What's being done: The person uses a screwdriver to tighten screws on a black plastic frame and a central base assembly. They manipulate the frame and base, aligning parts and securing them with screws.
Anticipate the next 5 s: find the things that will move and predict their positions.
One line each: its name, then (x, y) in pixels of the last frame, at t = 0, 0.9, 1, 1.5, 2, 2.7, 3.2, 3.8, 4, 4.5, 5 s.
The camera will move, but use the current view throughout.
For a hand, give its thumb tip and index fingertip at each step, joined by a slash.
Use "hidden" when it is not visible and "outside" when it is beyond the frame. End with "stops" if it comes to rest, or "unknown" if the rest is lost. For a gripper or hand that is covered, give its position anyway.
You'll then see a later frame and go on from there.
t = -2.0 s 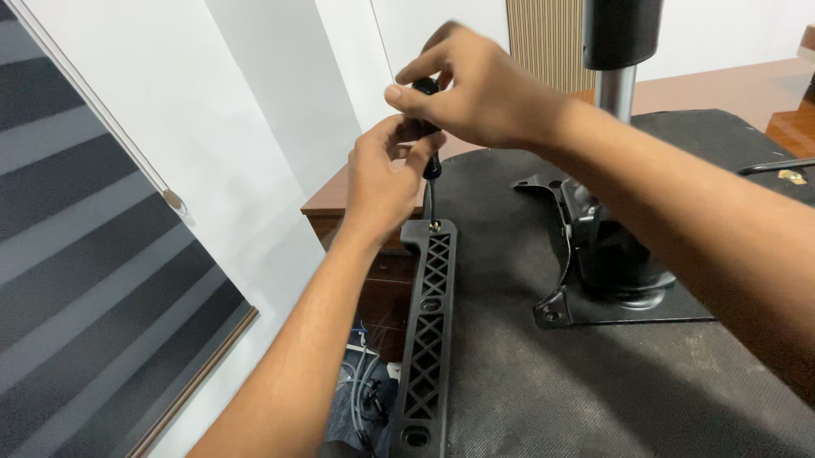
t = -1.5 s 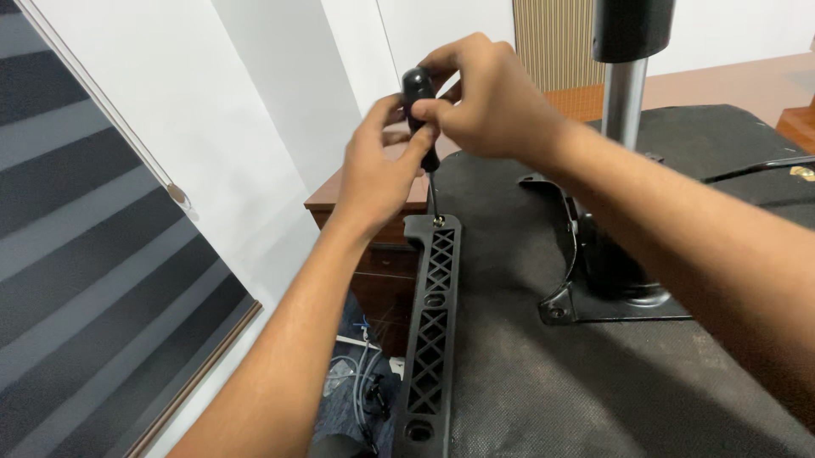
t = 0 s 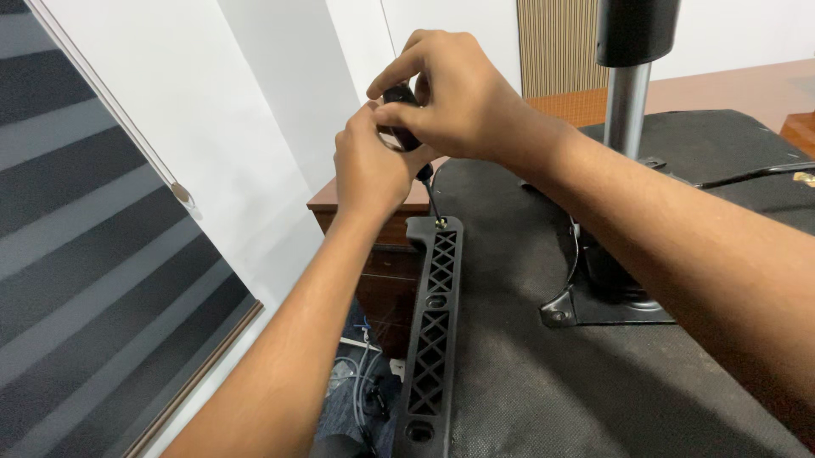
black-handled screwdriver: (418, 158) (427, 145) (430, 141) (432, 140) (505, 227) (498, 282) stops
left hand: (441, 144)/(406, 126) (443, 142)/(411, 139) (434, 128)/(426, 101) (453, 150)/(422, 140) (438, 231)/(437, 209) (440, 222)/(438, 217) (444, 212)/(438, 203) (441, 211)/(443, 196) (442, 210)/(444, 195) (446, 207)/(437, 202) (444, 203)/(434, 204)
right hand: (383, 117)/(381, 92) (400, 85)/(404, 62) (410, 78)/(405, 60) (408, 99)/(400, 84) (456, 120)/(462, 129) (472, 245)/(483, 196) (475, 266)/(480, 237) (482, 272)/(486, 237) stops

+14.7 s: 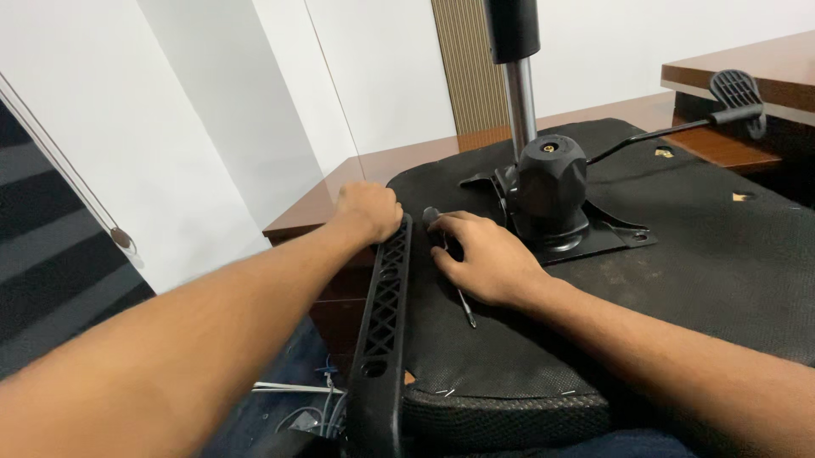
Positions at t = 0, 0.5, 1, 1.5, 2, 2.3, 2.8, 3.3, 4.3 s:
left hand: (397, 206)/(379, 214) (398, 218)/(390, 212) (394, 222)/(380, 222) (395, 220)/(380, 222) (394, 219)/(386, 225) (388, 222)/(385, 222) (391, 221)/(381, 221) (390, 214)/(377, 215) (398, 214)/(386, 219)

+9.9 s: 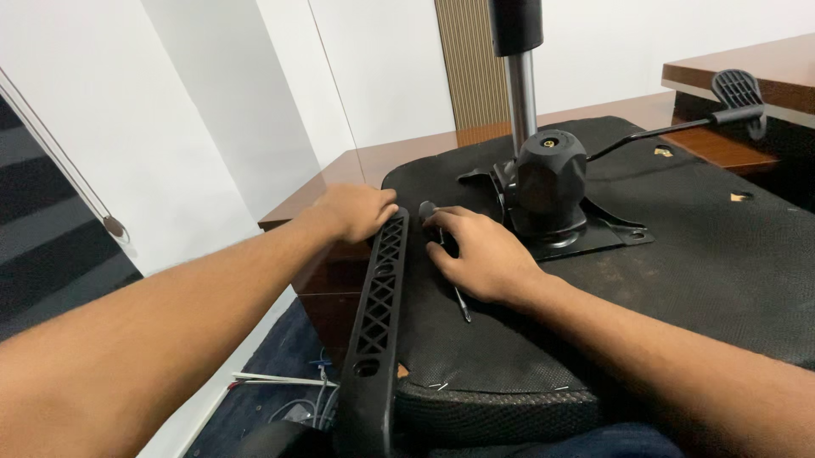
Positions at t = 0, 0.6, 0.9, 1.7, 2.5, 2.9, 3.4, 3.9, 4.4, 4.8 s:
black plastic lattice armrest frame: (377, 312) (377, 312) (377, 312) (377, 312) (377, 312) (375, 326) (353, 331) (333, 336) (319, 340) (306, 348)
small brass screw: hidden hidden (396, 198) (438, 228) hidden hidden hidden hidden hidden hidden
left hand: (393, 209)/(380, 210) (389, 196)/(377, 209) (385, 185)/(385, 210) (436, 231)/(427, 229) (419, 243)/(410, 201) (425, 260)/(349, 247) (404, 261)/(391, 274) (388, 262)/(370, 272) (372, 262)/(362, 273) (302, 272)/(299, 286)
right hand: (432, 248)/(433, 226) (432, 249)/(433, 223) (432, 249)/(433, 224) (447, 228)/(444, 223) (450, 236)/(438, 230) (451, 232)/(443, 231) (426, 252)/(449, 241) (429, 250)/(446, 238) (426, 256)/(442, 237) (429, 258)/(445, 240)

